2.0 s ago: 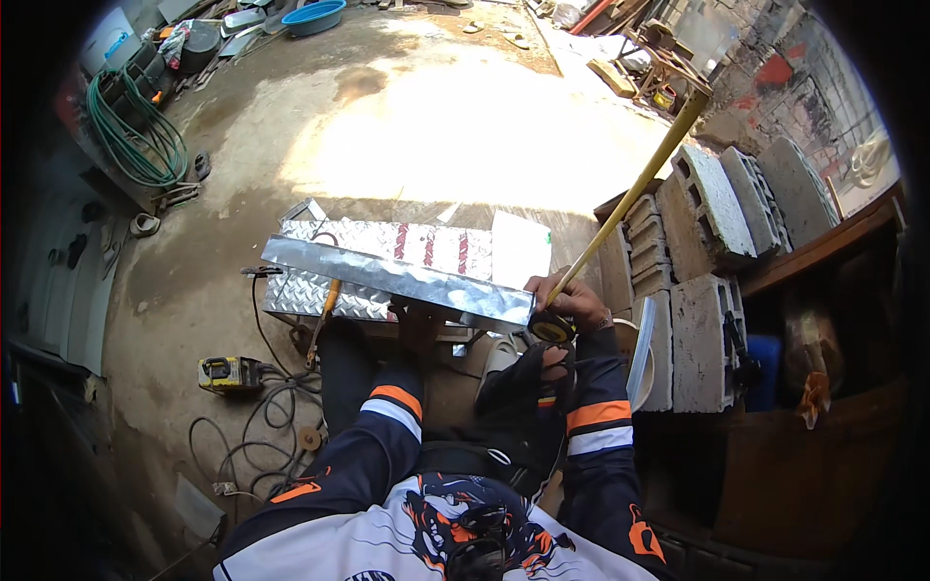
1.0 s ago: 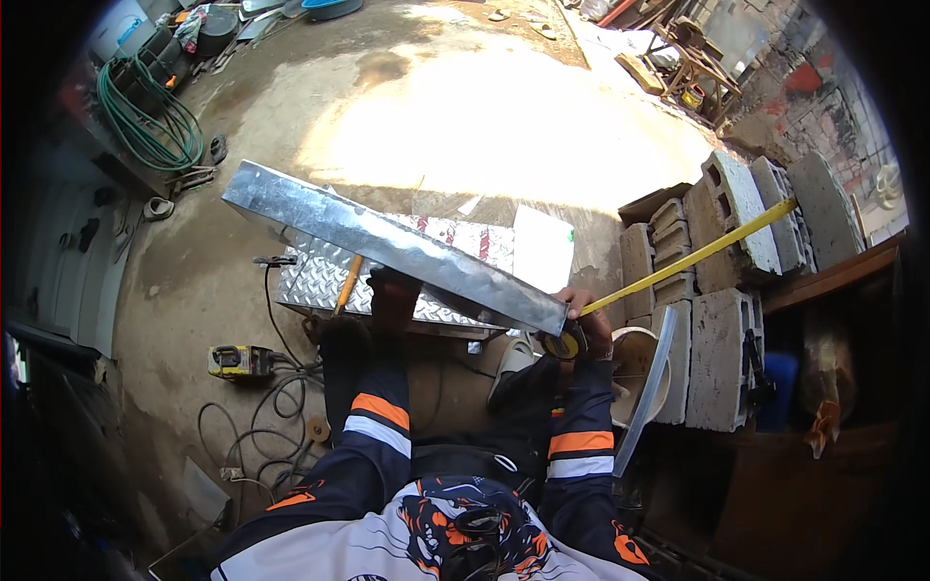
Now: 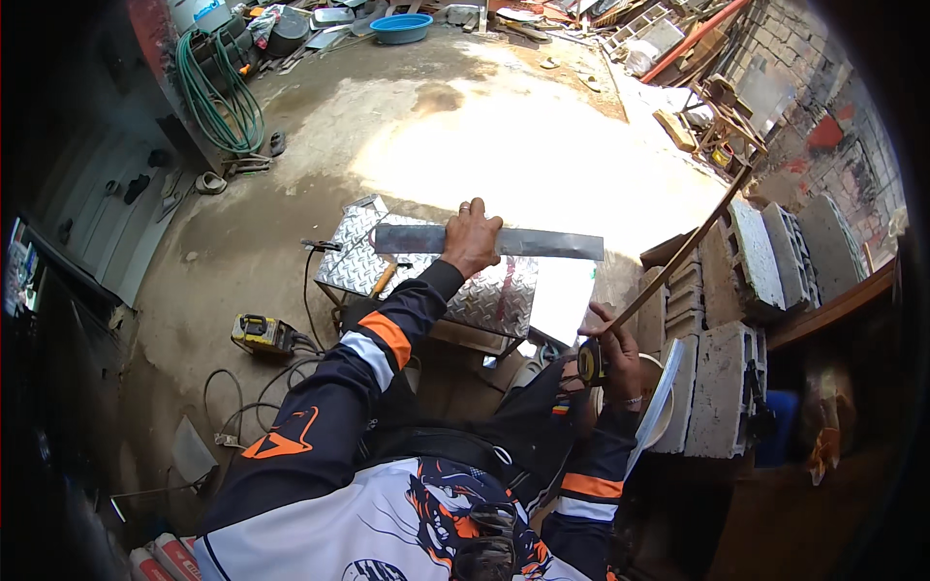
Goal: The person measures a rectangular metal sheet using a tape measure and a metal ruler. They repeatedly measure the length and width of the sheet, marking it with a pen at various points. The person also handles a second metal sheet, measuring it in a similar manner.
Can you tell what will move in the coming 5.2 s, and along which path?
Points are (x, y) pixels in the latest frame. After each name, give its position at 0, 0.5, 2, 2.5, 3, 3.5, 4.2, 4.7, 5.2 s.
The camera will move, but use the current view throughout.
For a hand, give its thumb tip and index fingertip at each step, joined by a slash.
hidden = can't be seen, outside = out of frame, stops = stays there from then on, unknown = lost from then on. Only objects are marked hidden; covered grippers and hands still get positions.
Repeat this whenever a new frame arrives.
folded rectangular metal sheet: (490, 243) (469, 287) (471, 284) (466, 279) (468, 288) (474, 285) (471, 283) (470, 280) (485, 280)
yellow and black tape measure: (590, 362) (556, 297) (567, 283) (563, 281) (570, 277) (574, 260) (565, 256) (554, 266) (547, 274)
left hand: (494, 256)/(494, 229) (504, 295)/(503, 265) (411, 247)/(410, 246) (401, 237)/(413, 252) (391, 230)/(410, 255) (386, 229)/(409, 245) (394, 235)/(403, 251) (392, 246)/(398, 250) (468, 254)/(456, 246)
right hand: (608, 331)/(597, 323) (544, 263)/(542, 272) (548, 256)/(547, 267) (542, 256)/(542, 267) (547, 269)/(551, 276) (559, 262)/(564, 267) (552, 257)/(559, 260) (551, 267)/(552, 259) (549, 271)/(546, 265)

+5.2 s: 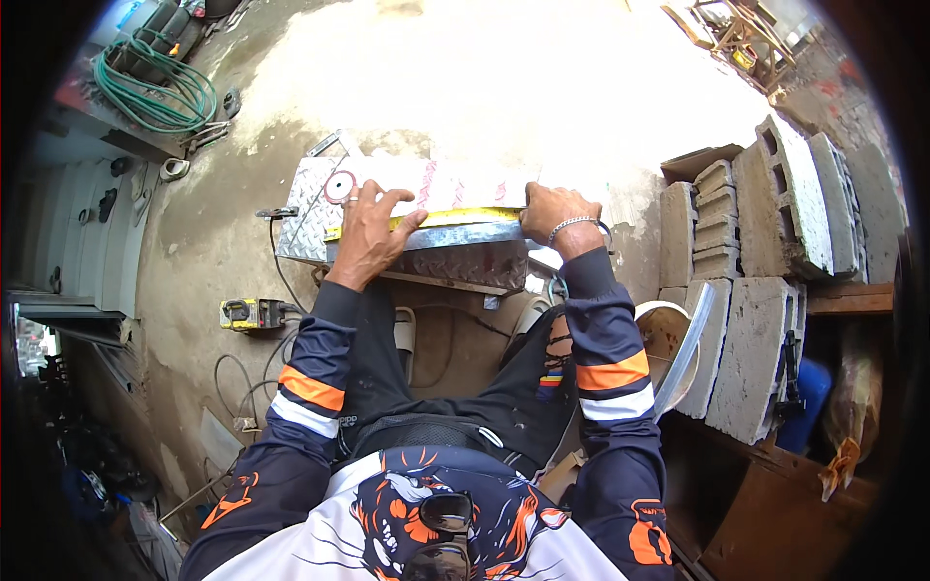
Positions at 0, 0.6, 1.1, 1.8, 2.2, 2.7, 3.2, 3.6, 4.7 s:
folded rectangular metal sheet: (450, 241) (453, 244) (453, 245) (457, 244) (464, 255) (462, 257) (466, 164) (499, 113) (418, 213)
yellow and black tape measure: (536, 219) (538, 223) (537, 225) (542, 228) (538, 247) (550, 261) (621, 408) (575, 376) (522, 229)
left hand: (420, 214)/(404, 202) (462, 231)/(444, 223) (461, 233)/(442, 223) (465, 199)/(443, 218) (499, 226)/(476, 220) (537, 247)/(529, 237) (497, 96)/(483, 110) (358, 91)/(380, 94) (273, 219)/(294, 211)
right hand: (538, 216)/(534, 205) (539, 224)/(540, 216) (534, 227)/(542, 216) (534, 225)/(532, 209) (527, 246)/(526, 239) (545, 265)/(547, 253) (619, 382)/(617, 377) (593, 330)/(576, 328) (474, 176)/(465, 196)

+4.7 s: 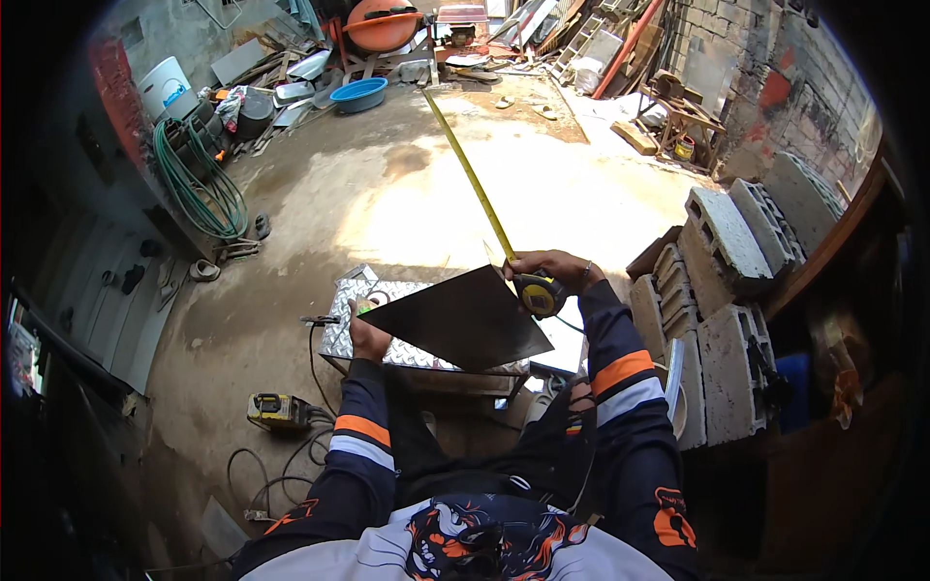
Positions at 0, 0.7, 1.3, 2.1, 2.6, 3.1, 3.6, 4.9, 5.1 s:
folded rectangular metal sheet: (462, 320) (450, 339) (499, 359) (477, 360) (496, 355) stops
yellow and black tape measure: (539, 295) (470, 320) (436, 330) (606, 367) (591, 365) (617, 375) (603, 346) (606, 356) (603, 355)
left hand: (356, 309)/(373, 306) (423, 311)/(411, 306) (410, 342)/(409, 336) (397, 341)/(390, 334) (462, 333)/(447, 303) (520, 332)/(508, 315) (471, 309)/(458, 322) (484, 332)/(468, 333) (481, 333)/(465, 335)
right hand: (513, 267)/(507, 281) (440, 297)/(434, 308) (420, 325)/(417, 328) (603, 338)/(594, 340) (590, 335)/(582, 339) (599, 357)/(600, 360) stops

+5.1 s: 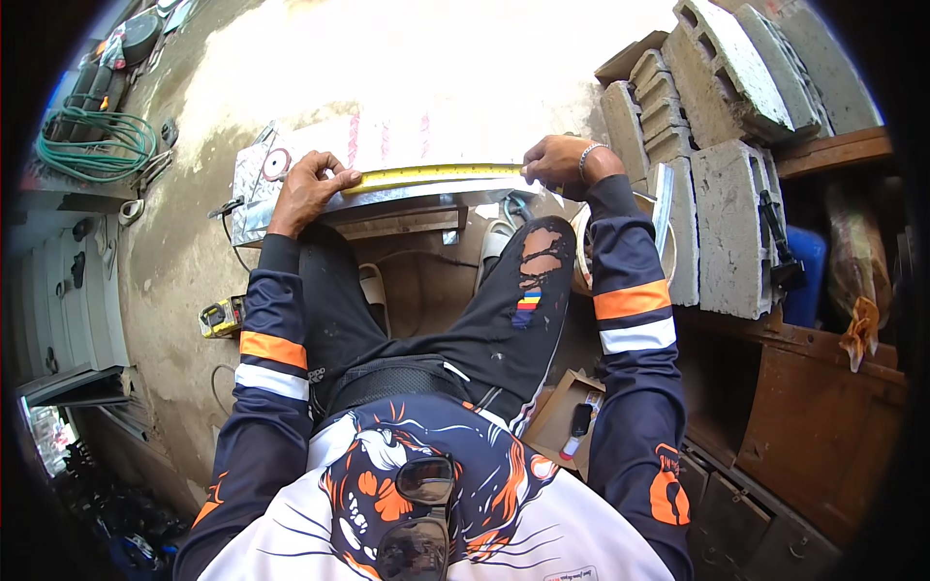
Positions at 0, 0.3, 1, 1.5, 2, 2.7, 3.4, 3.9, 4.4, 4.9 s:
small thin marking pen: hidden hidden hidden hidden (322, 175) (282, 192) (298, 200) (316, 196) (328, 195) (312, 198)
left hand: (357, 175)/(340, 181) (356, 177)/(338, 183) (353, 180)/(335, 185) (352, 182)/(334, 185) (336, 180)/(332, 175) (293, 197)/(295, 184) (311, 198)/(312, 195) (332, 196)/(328, 196) (335, 192)/(332, 198) (319, 201)/(322, 203)

